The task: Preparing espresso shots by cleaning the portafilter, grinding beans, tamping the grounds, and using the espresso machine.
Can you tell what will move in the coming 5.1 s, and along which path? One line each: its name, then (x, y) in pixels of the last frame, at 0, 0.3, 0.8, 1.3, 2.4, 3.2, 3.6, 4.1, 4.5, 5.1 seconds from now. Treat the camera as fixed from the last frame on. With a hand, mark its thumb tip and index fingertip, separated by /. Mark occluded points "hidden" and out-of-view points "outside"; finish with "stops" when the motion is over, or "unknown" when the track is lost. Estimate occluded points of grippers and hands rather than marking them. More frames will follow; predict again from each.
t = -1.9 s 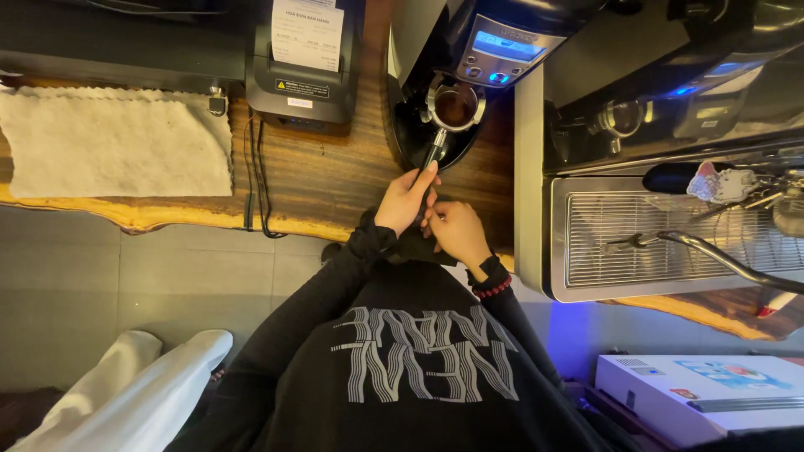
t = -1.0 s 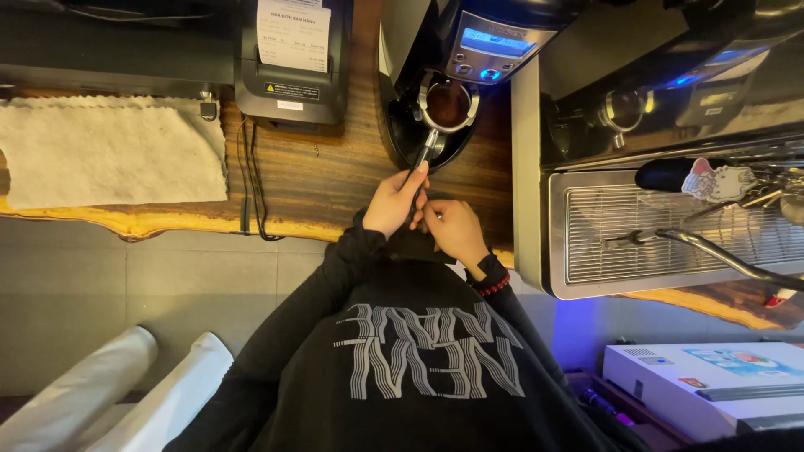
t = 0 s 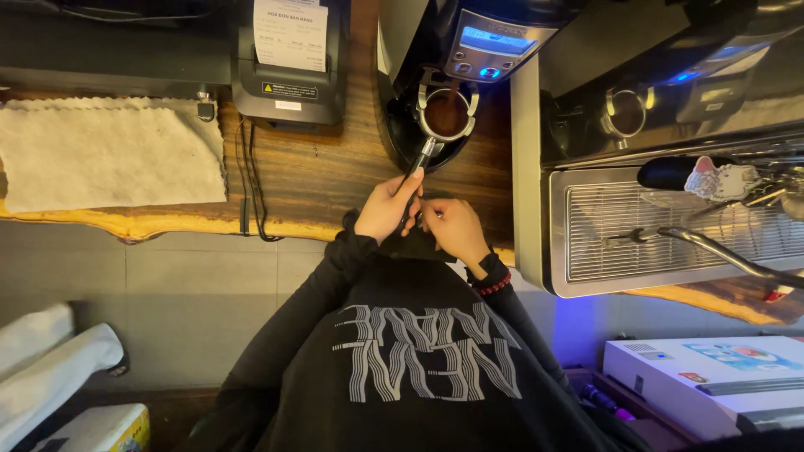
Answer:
left hand: (417, 172)/(419, 197) (421, 163)/(424, 190) (420, 165)/(422, 191) (424, 159)/(430, 184) (423, 163)/(423, 187) (419, 162)/(418, 186) (424, 160)/(425, 184) stops

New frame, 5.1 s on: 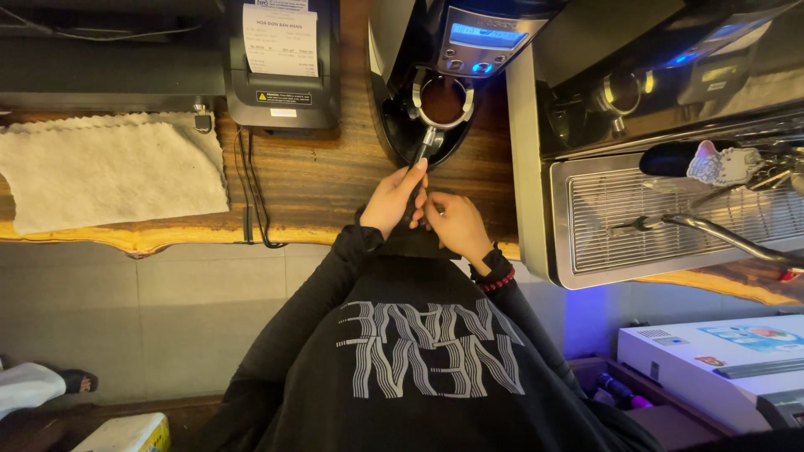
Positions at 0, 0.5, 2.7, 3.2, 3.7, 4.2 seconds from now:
metal portafilter with black handle: (431, 133) (430, 129) (436, 114) (446, 150) (432, 179) (392, 284)
left hand: (421, 163)/(425, 187) (422, 159)/(424, 182) (438, 147)/(446, 172) (442, 181)/(446, 204) (416, 203)/(423, 231) (382, 306)/(383, 330)
right hand: (425, 204)/(422, 215) (426, 205)/(421, 214) (445, 168)/(443, 169) (444, 221)/(436, 228) (437, 212)/(437, 236) (443, 203)/(443, 230)

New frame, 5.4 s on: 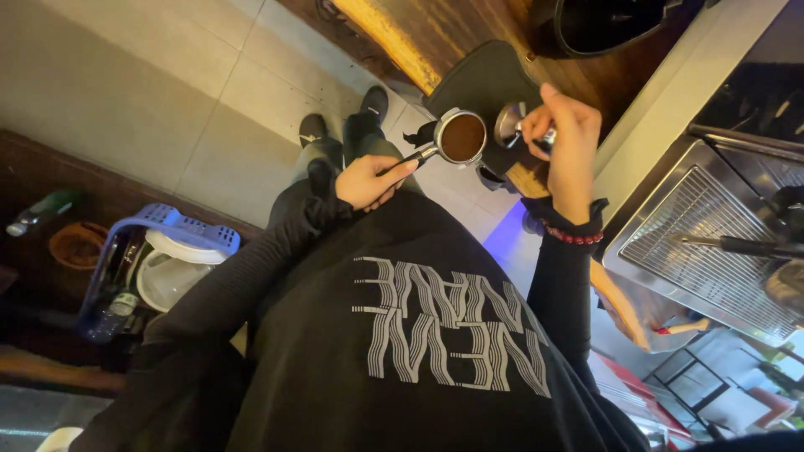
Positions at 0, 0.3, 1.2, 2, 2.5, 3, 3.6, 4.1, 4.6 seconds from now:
metal portafilter with black handle: (432, 149) (432, 150) (431, 150) (431, 152) (399, 145) (388, 132) (430, 144) stops
shiny metal coffee tamper: (521, 128) (478, 138) (460, 136) (456, 139) hidden hidden (514, 149) (495, 92) (538, 144)
left hand: (411, 163)/(393, 191) (412, 165)/(396, 193) (413, 165)/(394, 194) (415, 165)/(393, 193) (383, 156)/(363, 181) (389, 132)/(364, 152) (411, 152)/(390, 179) stops
right hand: (548, 89)/(537, 131) (503, 91)/(498, 139) (480, 94)/(468, 140) (472, 107)/(466, 146) (454, 140)/(447, 140) (456, 121)/(448, 134) (559, 148)/(524, 169) (527, 78)/(501, 113) (570, 145)/(545, 163)

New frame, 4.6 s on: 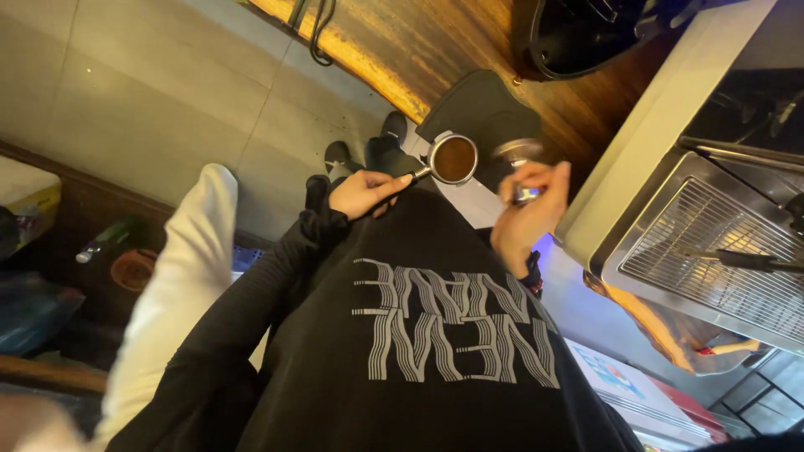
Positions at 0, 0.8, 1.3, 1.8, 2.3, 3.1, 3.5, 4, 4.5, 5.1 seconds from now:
shiny metal coffee tamper: (520, 167) (479, 169) (446, 158) (450, 163) (451, 160) (435, 160) (438, 159) (437, 151) (440, 150) (494, 180)
right hand: (551, 166)/(528, 185) (516, 133)/(500, 173) (452, 126)/(457, 167) (461, 187)/(464, 151) (457, 185)/(486, 157) (446, 183)/(444, 150) (442, 134)/(452, 141) (435, 129)/(459, 169) (455, 114)/(457, 165) (548, 184)/(515, 196)

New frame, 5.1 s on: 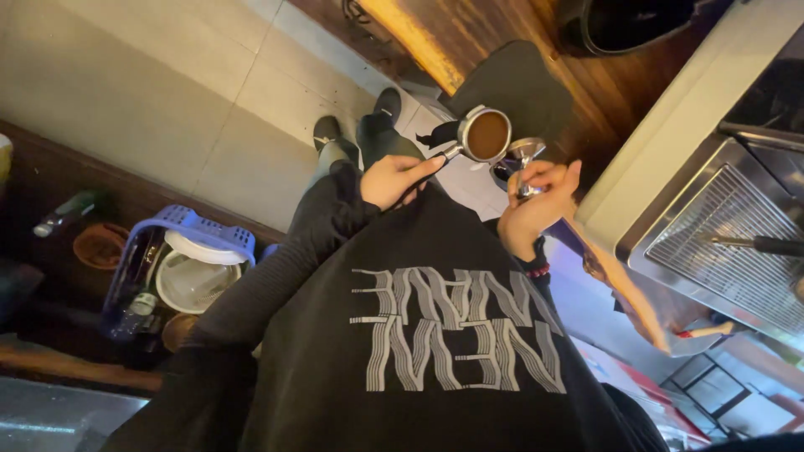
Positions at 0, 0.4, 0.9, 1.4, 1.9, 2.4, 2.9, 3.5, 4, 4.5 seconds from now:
shiny metal coffee tamper: (526, 163) (542, 120) (448, 160) (543, 133) (513, 125) (494, 184) (548, 122) (485, 133) (487, 142) (490, 155)
right hand: (584, 170)/(548, 181) (602, 111)/(555, 138) (488, 130)/(469, 179) (592, 142)/(550, 164) (569, 82)/(545, 137) (519, 143)/(508, 188) (603, 105)/(566, 140) (502, 87)/(498, 139) (508, 181)/(499, 138) (508, 175)/(507, 143)

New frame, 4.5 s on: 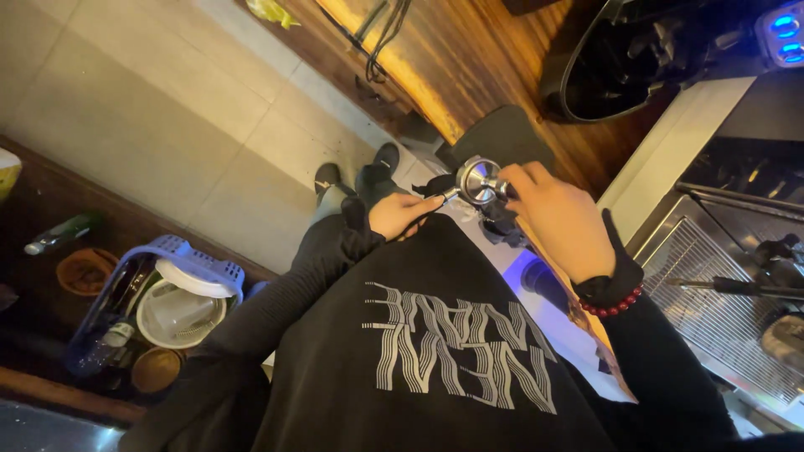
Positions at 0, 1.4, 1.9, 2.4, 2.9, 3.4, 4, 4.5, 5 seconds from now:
metal portafilter with black handle: (452, 192) (448, 190) (449, 190) (452, 189) (453, 194) (446, 228) (745, 383) (800, 370) (802, 378)
shiny metal coffee tamper: (489, 183) (480, 181) (474, 180) (477, 180) (518, 148) (506, 142) stops
left hand: (438, 199)/(418, 228) (434, 194)/(414, 224) (437, 195)/(416, 222) (440, 195)/(417, 220) (437, 200)/(422, 225) (432, 234)/(404, 255) (715, 387)/(685, 396) outside outside/(798, 384)
right hand: (502, 205)/(502, 177) (501, 175)/(522, 180) (481, 166)/(490, 194) (501, 149)/(491, 186) (559, 111)/(535, 155) (558, 248)/(582, 224) (653, 398)/(672, 354) (780, 382)/outside (776, 393)/(795, 344)

